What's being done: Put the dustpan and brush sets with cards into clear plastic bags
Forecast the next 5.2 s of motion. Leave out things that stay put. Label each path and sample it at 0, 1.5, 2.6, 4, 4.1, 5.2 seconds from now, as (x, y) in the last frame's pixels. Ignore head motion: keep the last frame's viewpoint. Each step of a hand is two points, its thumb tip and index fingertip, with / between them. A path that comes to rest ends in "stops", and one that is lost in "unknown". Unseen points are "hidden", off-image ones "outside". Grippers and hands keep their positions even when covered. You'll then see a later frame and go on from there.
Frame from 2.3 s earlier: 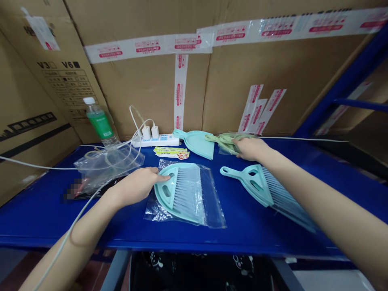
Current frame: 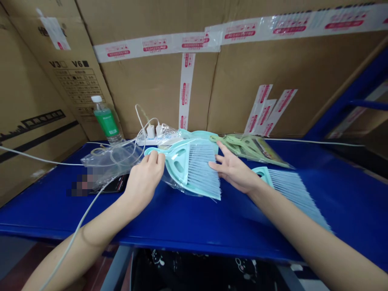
light blue dustpan: (187, 170) (189, 179) (193, 186) (207, 141) stops
light blue brush: (191, 166) (190, 175) (197, 182) (269, 169) (270, 170) (268, 173)
clear plastic bag: (164, 154) (115, 158) (108, 163) hidden hidden hidden
left hand: (150, 166)/(159, 166) (137, 164)/(131, 172) (169, 177)/(173, 175) (179, 131)/(183, 131) (183, 130)/(187, 130) (184, 133)/(192, 132)
right hand: (204, 161)/(216, 140) (204, 169)/(212, 149) (181, 203)/(188, 195) (239, 163)/(241, 167) (242, 165)/(244, 167) (254, 186)/(258, 183)

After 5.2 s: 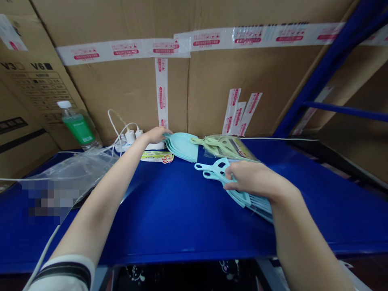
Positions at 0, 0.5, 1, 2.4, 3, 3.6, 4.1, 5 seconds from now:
light blue brush: (236, 174) (239, 170) (243, 175) (246, 178) (239, 177) stops
light green dustpan: (224, 146) (224, 146) (224, 146) (215, 147) (181, 163) (170, 201) (166, 202) (167, 201)
green brush with grey bristles: (226, 145) (226, 145) (226, 145) (217, 146) (181, 160) (170, 197) (166, 198) (166, 198)
clear plastic bag: (230, 148) (230, 148) (230, 148) (220, 150) (187, 167) (175, 205) (170, 206) (170, 206)
colourful printed card: hidden hidden hidden (226, 147) (192, 161) (182, 201) (177, 200) (178, 200)
left hand: (164, 138)/(172, 137) (164, 139)/(171, 138) (168, 140)/(178, 137) (194, 144)/(194, 140) (150, 165)/(151, 160) (137, 197)/(142, 190) (135, 203)/(141, 191) (108, 183)/(108, 165)
right hand: (226, 187)/(229, 184) (228, 181)/(239, 185) (232, 186)/(237, 186) (215, 180)/(213, 172) (217, 178)/(215, 174) (190, 225)/(178, 189) (193, 243)/(185, 226) (199, 225)/(186, 230)

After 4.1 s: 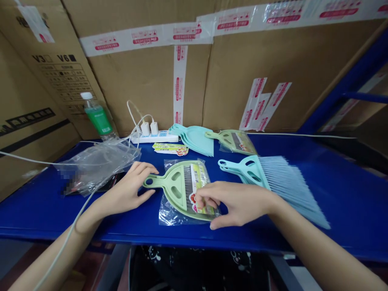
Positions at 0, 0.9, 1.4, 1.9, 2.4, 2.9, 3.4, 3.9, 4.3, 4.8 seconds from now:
clear plastic bag: (189, 195) (189, 195) (189, 195) (189, 195) (189, 195) (189, 195) (189, 195) (198, 194) stops
pile of clear plastic bags: (100, 163) (96, 162) (85, 156) (91, 143) (92, 157) (108, 147) stops
left hand: (155, 189)/(160, 179) (128, 170)/(127, 153) (111, 149)/(115, 145) (118, 142)/(120, 136) (114, 152)/(120, 152) (122, 153)/(130, 149) (134, 157)/(131, 146) (162, 169)/(163, 170) (163, 173)/(163, 176) unknown
right hand: (213, 230)/(204, 215) (219, 215)/(207, 218) (217, 211)/(208, 218) (211, 213)/(207, 216) (209, 212)/(206, 215) (210, 212)/(207, 216) (224, 206)/(219, 211) (218, 188)/(224, 191) (212, 183)/(217, 186) (208, 178)/(216, 184)

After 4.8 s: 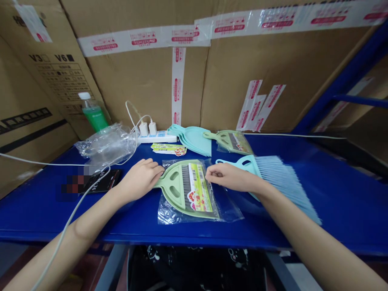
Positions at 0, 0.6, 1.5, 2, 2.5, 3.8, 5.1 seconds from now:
light green dustpan: (185, 188) (185, 188) (183, 193) (181, 194) (180, 192) (183, 189) (192, 172)
green brush with grey bristles: (183, 186) (183, 185) (181, 190) (180, 191) (179, 189) (182, 185) (190, 170)
clear plastic bag: (196, 193) (196, 192) (193, 197) (192, 198) (192, 197) (193, 193) (161, 182)
colourful printed card: (198, 188) (198, 185) (192, 155) (164, 148) (165, 149) stops
right hand: (206, 178)/(214, 183) (199, 178)/(195, 166) (193, 148)/(184, 144) (171, 149)/(166, 146) (180, 154)/(177, 157) (199, 172)/(200, 151) (200, 161)/(208, 143)

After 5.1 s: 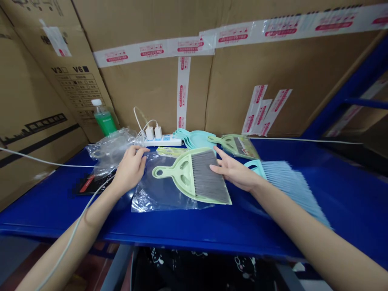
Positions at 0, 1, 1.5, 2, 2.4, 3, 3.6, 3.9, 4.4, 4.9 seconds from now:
light green dustpan: (197, 175) (198, 169) (193, 184) (193, 186) (193, 189) (191, 194) stops
green brush with grey bristles: (195, 173) (197, 167) (191, 181) (191, 184) (191, 186) (190, 191) stops
clear plastic bag: (167, 184) (137, 160) (92, 123) (112, 149) (112, 150) (112, 150) (114, 150) (114, 150) (114, 150) (115, 153)
pile of clear plastic bags: (113, 150) (113, 150) (107, 144) (110, 154) (111, 155) (110, 155) (112, 155) (113, 155) (112, 155) (114, 157)
left hand: (145, 156)/(149, 152) (148, 168)/(155, 174) (113, 151)/(123, 147) (120, 162)/(131, 159) (136, 164)/(131, 165) (137, 164)/(125, 151) (141, 167)/(136, 163) (142, 167)/(136, 165) (144, 162)/(140, 154) (160, 173)/(161, 173)
right hand: (205, 165)/(213, 146) (206, 161)/(212, 145) (199, 171)/(206, 152) (199, 173)/(202, 153) (201, 174)/(202, 155) (201, 181)/(201, 159) (204, 182)/(202, 158) (205, 182)/(202, 160) (206, 183)/(201, 161) (205, 181)/(201, 163)

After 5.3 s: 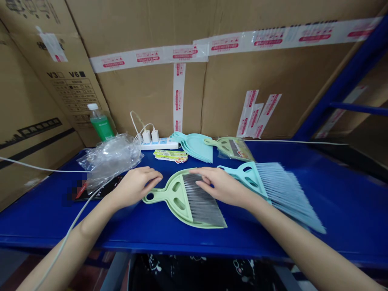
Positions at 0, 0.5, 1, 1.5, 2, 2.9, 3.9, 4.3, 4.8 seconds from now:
light green dustpan: (189, 200) (187, 197) (187, 196) (188, 194) (187, 195) (187, 194) (188, 193) (188, 193) (188, 172)
green brush with grey bristles: (189, 196) (187, 192) (188, 191) (189, 190) (189, 191) (189, 193) (245, 160) (258, 172) (259, 172)
left hand: (161, 178)/(162, 182) (171, 204)/(165, 193) (170, 203)/(168, 193) (170, 203)/(168, 193) (169, 203)/(169, 193) (168, 201)/(167, 196) (163, 197)/(160, 192) (163, 197)/(161, 191) (164, 171)/(163, 167)
right hand: (197, 182)/(186, 175) (183, 232)/(185, 217) (180, 227)/(189, 215) (181, 223)/(191, 213) (182, 221)/(193, 212) (182, 220)/(196, 210) (225, 164)/(232, 173) (243, 173)/(253, 186) (241, 177)/(261, 188)

